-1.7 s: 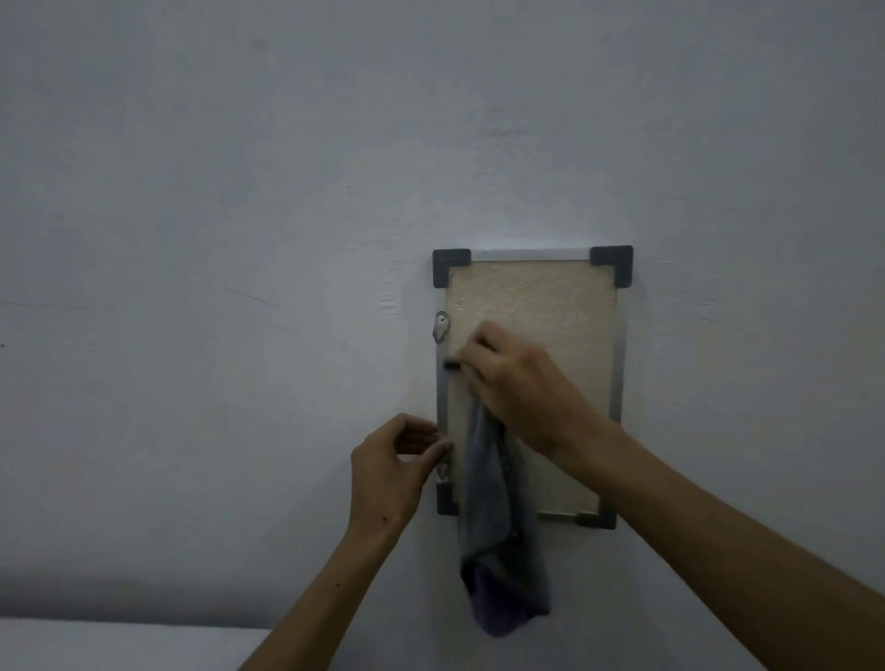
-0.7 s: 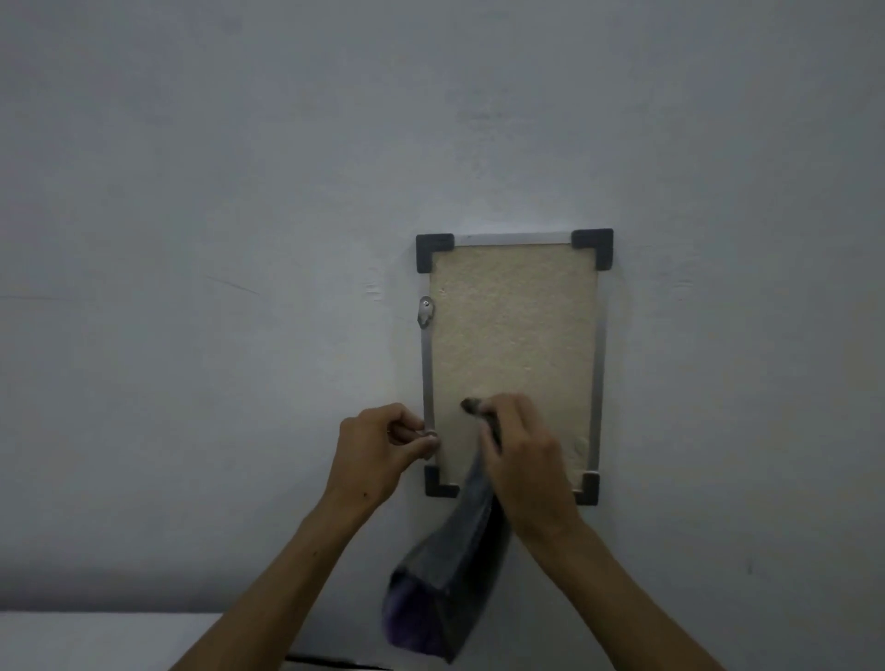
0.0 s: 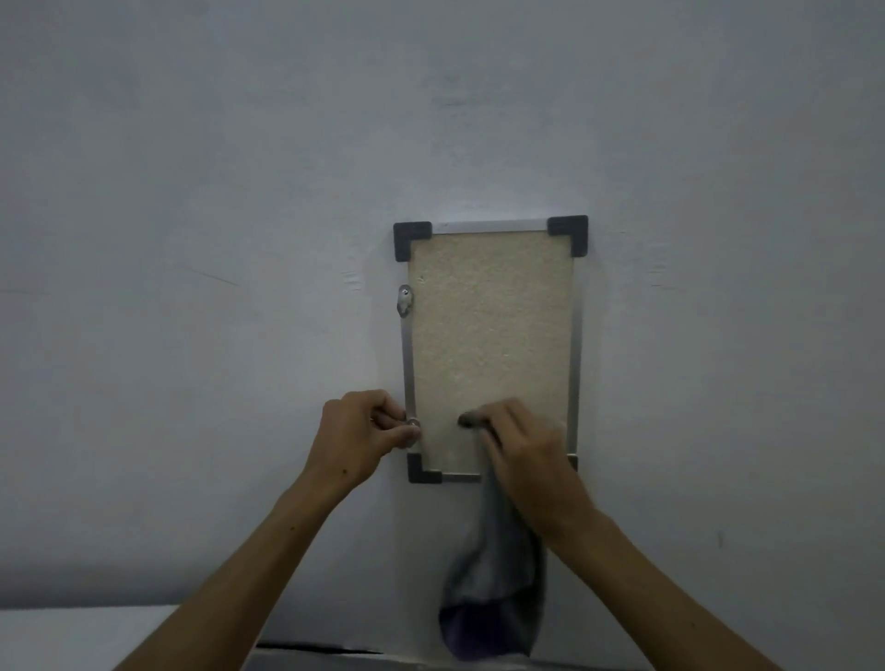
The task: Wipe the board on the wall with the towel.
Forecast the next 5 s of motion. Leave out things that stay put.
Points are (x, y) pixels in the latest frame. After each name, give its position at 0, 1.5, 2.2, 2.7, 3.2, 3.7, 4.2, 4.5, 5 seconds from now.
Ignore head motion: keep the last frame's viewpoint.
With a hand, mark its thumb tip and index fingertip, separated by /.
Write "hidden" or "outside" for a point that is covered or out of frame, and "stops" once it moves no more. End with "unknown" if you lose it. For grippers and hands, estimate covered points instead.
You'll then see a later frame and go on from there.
purple and gray towel: (498, 564) (508, 570) (551, 624) (558, 578) (609, 588) (518, 589) (567, 585) (453, 533) (566, 559)
right hand: (481, 435)/(475, 420) (510, 443)/(506, 433) (546, 484)/(538, 477) (529, 442)/(519, 437) (561, 439)/(555, 431) (530, 472)/(521, 459) (489, 472)/(471, 453) (479, 400)/(473, 388) (475, 439)/(465, 421)

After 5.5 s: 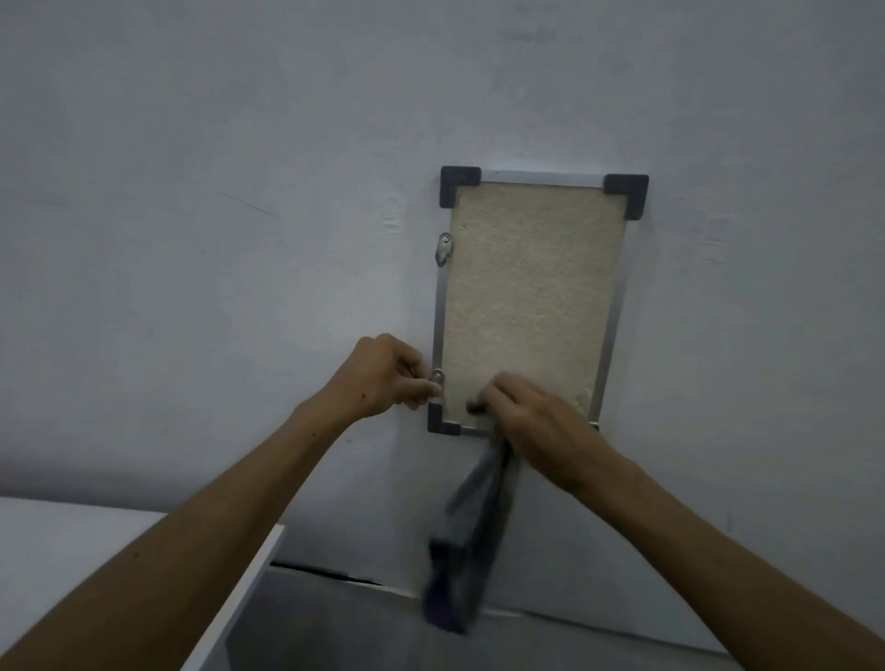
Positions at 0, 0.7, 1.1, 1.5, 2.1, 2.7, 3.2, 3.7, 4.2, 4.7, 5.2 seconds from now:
purple and gray towel: (470, 533) (665, 506) (407, 521) (518, 554) (437, 481) (489, 469) (445, 454) (476, 459) (459, 526) (501, 537) (490, 520)
right hand: (490, 425)/(482, 408) (470, 443)/(459, 431) (463, 435)/(454, 425) (467, 436)/(455, 425) (470, 360)/(469, 353) (462, 340)/(457, 333) (455, 312)/(453, 306) (461, 317)/(464, 321) (458, 414)/(456, 410) (477, 443)/(459, 422) (493, 446)/(477, 422)

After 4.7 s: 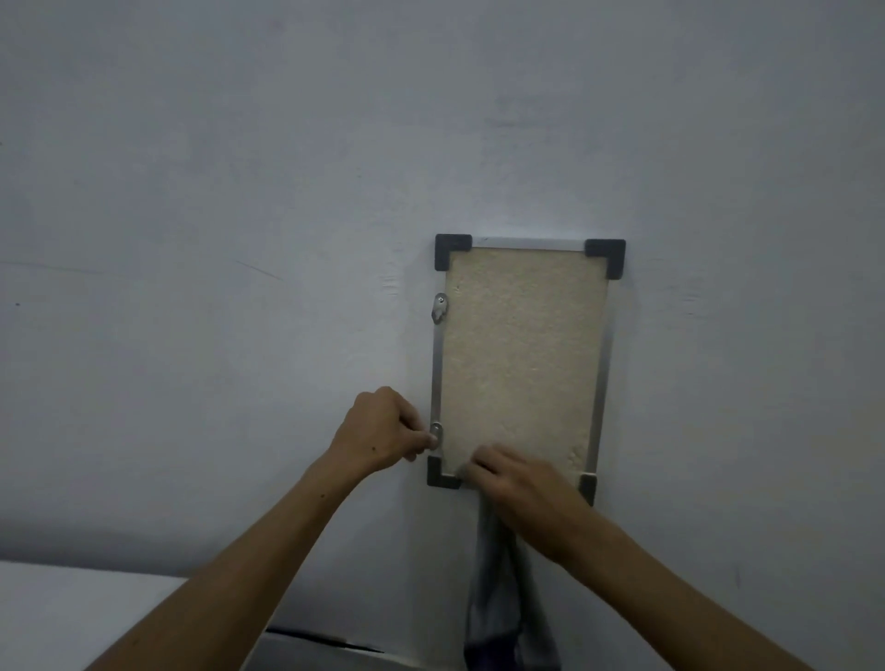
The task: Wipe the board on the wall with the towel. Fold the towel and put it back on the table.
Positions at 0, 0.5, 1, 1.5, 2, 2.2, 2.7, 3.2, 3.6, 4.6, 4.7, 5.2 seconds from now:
purple and gray towel: (503, 595) (492, 577) (505, 470) (482, 523) (482, 583) (517, 520) (532, 598) (551, 536) (591, 530) (579, 542) (580, 561) (508, 542)
left hand: (437, 433)/(427, 437) (439, 430)/(432, 433) (428, 364)/(425, 369) (435, 357)/(433, 358) (433, 358)/(431, 360) (443, 369)/(432, 360) (443, 381)/(430, 381) (579, 355)/(554, 370) (555, 385)/(556, 384) (516, 500)/(508, 503) (504, 480)/(507, 480) (460, 452)/(461, 450)
right hand: (477, 495)/(459, 474) (493, 498)/(476, 473) (473, 338)/(465, 319) (460, 416)/(440, 396) (478, 501)/(456, 479) (506, 405)/(494, 380) (516, 498)/(499, 489) (553, 390)/(556, 387) (590, 385)/(581, 380) (639, 370)/(621, 403) (652, 370)/(631, 401) (591, 473)/(587, 476)

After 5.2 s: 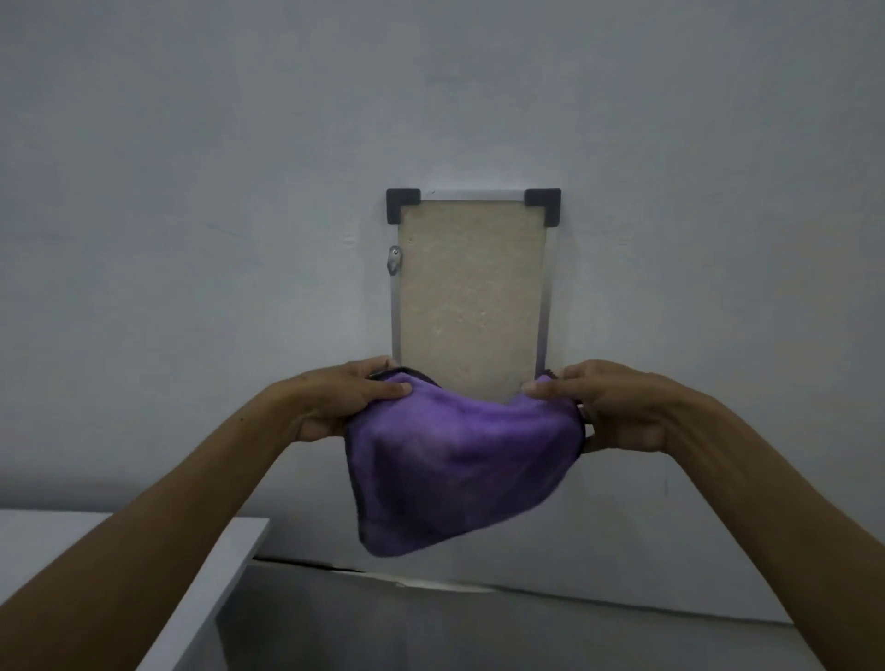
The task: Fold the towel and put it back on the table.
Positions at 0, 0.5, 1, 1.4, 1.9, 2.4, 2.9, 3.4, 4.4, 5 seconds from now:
purple and gray towel: (456, 459) (458, 486) (466, 492) (466, 474) (472, 471) (453, 470) (456, 502) (476, 438) (433, 427) (327, 473)
left hand: (414, 387)/(418, 387) (392, 436)/(408, 417) (371, 427)/(381, 416) (377, 414)/(386, 423) (392, 432)/(402, 426) (369, 425)/(369, 427) (424, 401)/(413, 428) (456, 366)/(448, 386) (408, 413)/(403, 415) (289, 477)/(303, 464)
right hand: (523, 396)/(526, 403) (541, 456)/(523, 418) (540, 432)/(539, 432) (543, 420)/(546, 431) (553, 412)/(556, 417) (540, 410)/(543, 422) (489, 395)/(491, 425) (476, 395)/(481, 379) (462, 413)/(458, 411) (363, 480)/(374, 448)

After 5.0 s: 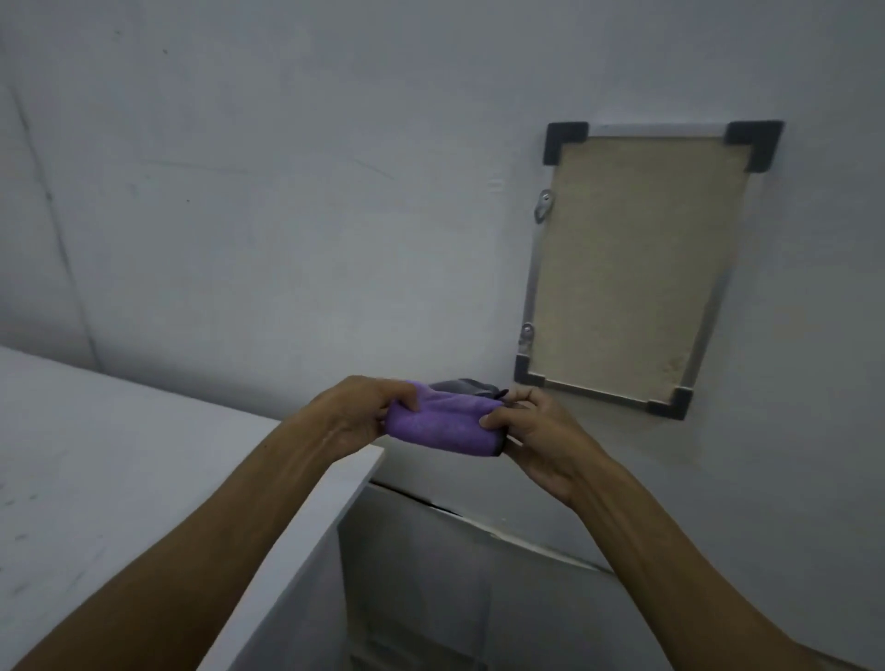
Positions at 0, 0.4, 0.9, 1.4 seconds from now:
purple and gray towel: (447, 418) (329, 441) (329, 463) (350, 463)
left hand: (413, 414)/(423, 405) (307, 433)/(316, 417) (324, 464)/(336, 438) (368, 446)/(371, 439)
right hand: (481, 431)/(494, 403) (363, 446)/(363, 415) (339, 461)/(353, 458) (395, 451)/(404, 432)

